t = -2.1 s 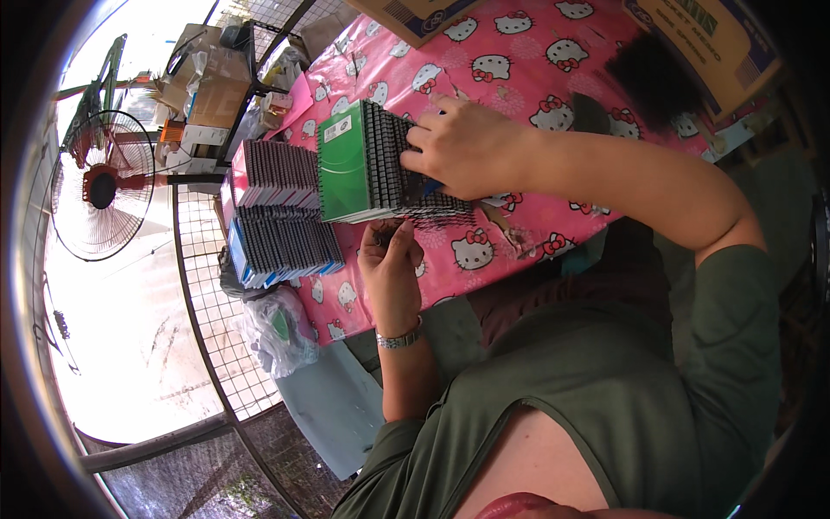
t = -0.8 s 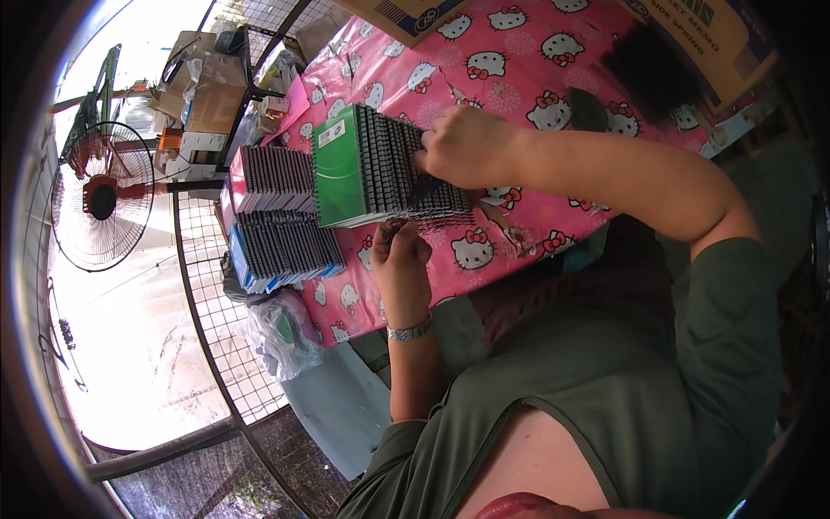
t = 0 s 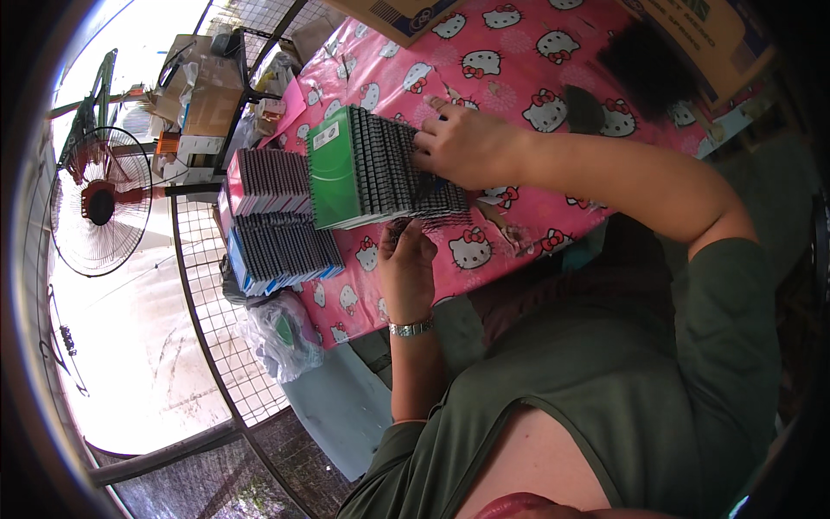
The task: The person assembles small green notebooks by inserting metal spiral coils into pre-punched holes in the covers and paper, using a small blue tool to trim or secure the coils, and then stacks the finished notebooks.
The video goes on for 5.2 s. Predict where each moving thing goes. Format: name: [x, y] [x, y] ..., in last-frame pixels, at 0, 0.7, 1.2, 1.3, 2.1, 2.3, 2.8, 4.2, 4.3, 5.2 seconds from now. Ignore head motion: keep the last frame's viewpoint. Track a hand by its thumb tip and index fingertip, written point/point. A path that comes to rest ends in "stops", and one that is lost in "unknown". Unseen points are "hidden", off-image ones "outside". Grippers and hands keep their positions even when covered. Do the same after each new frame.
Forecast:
small blue cutting pliers: [427, 186] [435, 185] [442, 180] [440, 185] [444, 193] [448, 183] [441, 190] [449, 187] [448, 193] [457, 187]
bunch of black coil offcuts: [397, 228] [400, 229] [401, 227] [404, 226] [413, 228] [413, 228] [408, 229] [416, 229] [421, 226] [424, 226]
left hand: [411, 222]/[410, 224] [415, 224]/[412, 226] [417, 222]/[411, 224] [420, 221]/[413, 223] [433, 220]/[425, 224] [432, 220]/[424, 224] [425, 221]/[418, 221] [433, 221]/[424, 224] [439, 219]/[430, 221] [442, 220]/[428, 217]
right hand: [434, 163]/[434, 156] [445, 167]/[443, 160] [451, 163]/[450, 157] [449, 167]/[448, 161] [462, 178]/[463, 171] [460, 166]/[456, 159] [454, 169]/[456, 166] [459, 170]/[455, 163] [460, 174]/[460, 169] [467, 168]/[467, 166]

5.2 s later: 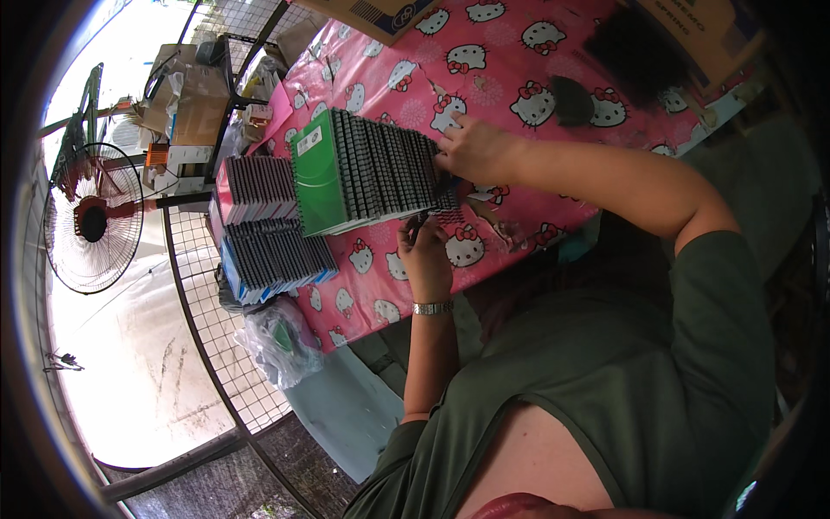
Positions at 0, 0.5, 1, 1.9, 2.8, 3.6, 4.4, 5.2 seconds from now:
small blue cutting pliers: [445, 186] [446, 194] [445, 193] [453, 190] [457, 197] [458, 198] [460, 196] [463, 190]
bunch of black coil offcuts: [414, 227] [418, 229] [421, 227] [421, 230] [434, 224] stops
left hand: [431, 220]/[417, 218] [438, 218]/[422, 217] [440, 217]/[425, 216] [441, 224]/[429, 220] [454, 215]/[436, 214] [450, 217]/[435, 215] [455, 217]/[436, 217] [457, 216]/[438, 217]
right hand: [455, 166]/[454, 164] [459, 176]/[465, 174] [459, 177]/[463, 174] [459, 173]/[461, 169] [470, 180]/[472, 178] [470, 182]/[475, 181] [471, 182]/[468, 177] [470, 174]/[470, 171]

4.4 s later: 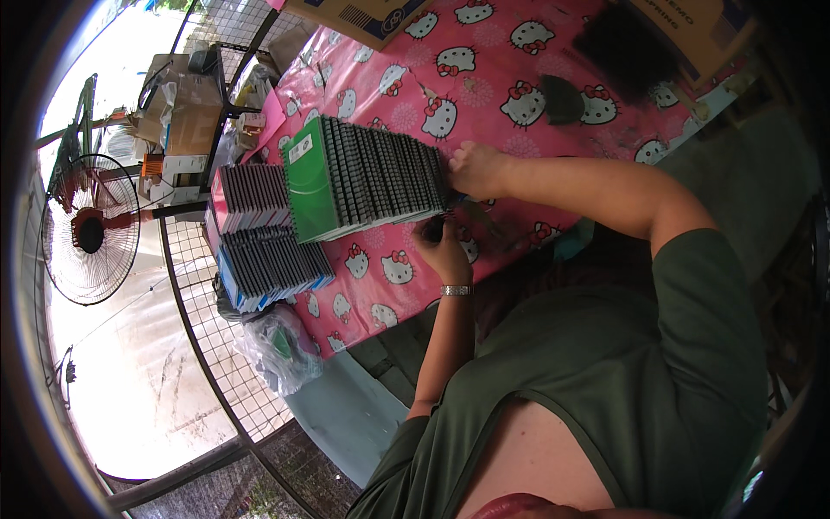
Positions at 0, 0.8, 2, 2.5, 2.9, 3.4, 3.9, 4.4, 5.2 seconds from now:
small blue cutting pliers: [455, 197] [458, 191] [460, 189] [481, 173] [525, 175] [524, 173] [431, 174] [401, 203] [401, 197]
bunch of black coil offcuts: [432, 231] [435, 226] [443, 221] [453, 216] [310, 333] hidden hidden hidden hidden
left hand: [451, 218]/[432, 219] [453, 217]/[433, 219] [459, 216]/[436, 214] [461, 215]/[439, 211] [295, 332]/[299, 329] [248, 348]/[251, 354] [299, 198]/[285, 191] [358, 182]/[335, 166] [364, 197]/[333, 163]
right hand: [466, 182]/[463, 178] [464, 175]/[464, 172] [469, 179]/[465, 171] [490, 169]/[482, 155] [531, 179]/[511, 157] [528, 179]/[509, 156] [433, 199]/[418, 160] [401, 232]/[391, 204] [402, 217]/[399, 189]

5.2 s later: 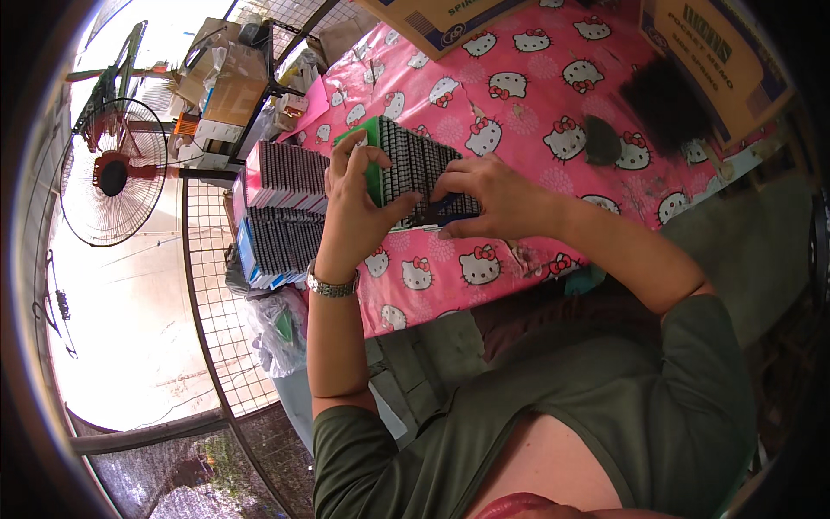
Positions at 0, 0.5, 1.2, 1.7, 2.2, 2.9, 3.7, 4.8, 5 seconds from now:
small blue cutting pliers: [444, 206] [446, 207] [453, 209] [454, 204] [461, 224] [460, 203] [473, 202] [475, 216] [474, 205]
right hand: [442, 226]/[441, 199] [448, 231]/[445, 199] [446, 241]/[443, 220] [449, 236]/[444, 214] [451, 238]/[455, 225] [455, 221]/[451, 195] [462, 220]/[461, 207] [470, 227]/[469, 213] [472, 222]/[467, 204]

